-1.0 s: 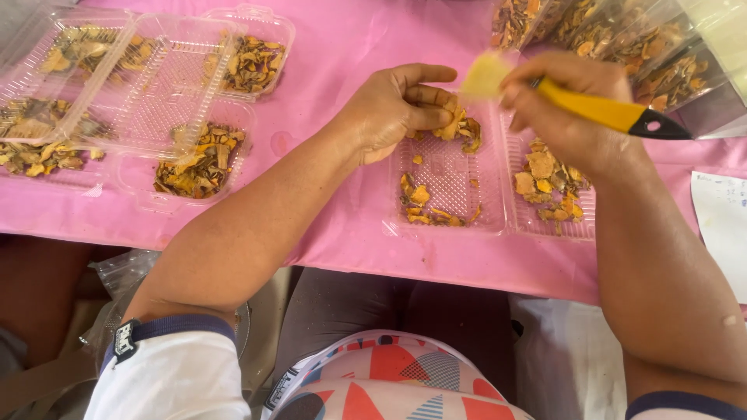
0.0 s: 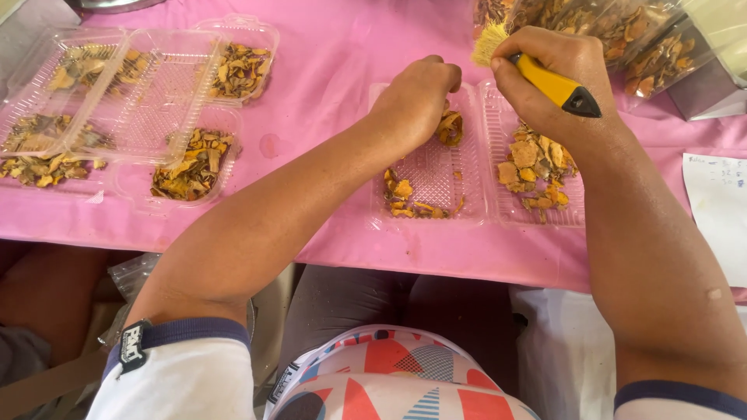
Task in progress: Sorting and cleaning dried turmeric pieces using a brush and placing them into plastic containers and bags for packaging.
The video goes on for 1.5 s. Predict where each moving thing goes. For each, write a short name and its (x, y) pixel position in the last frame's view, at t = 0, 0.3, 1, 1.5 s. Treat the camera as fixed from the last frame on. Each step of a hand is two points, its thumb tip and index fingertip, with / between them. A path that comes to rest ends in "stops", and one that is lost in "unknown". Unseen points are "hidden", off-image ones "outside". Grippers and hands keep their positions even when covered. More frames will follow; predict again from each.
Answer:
left hand: (429, 104)/(445, 103) (434, 163)/(438, 168) (389, 172)/(392, 179) (385, 194)/(397, 191)

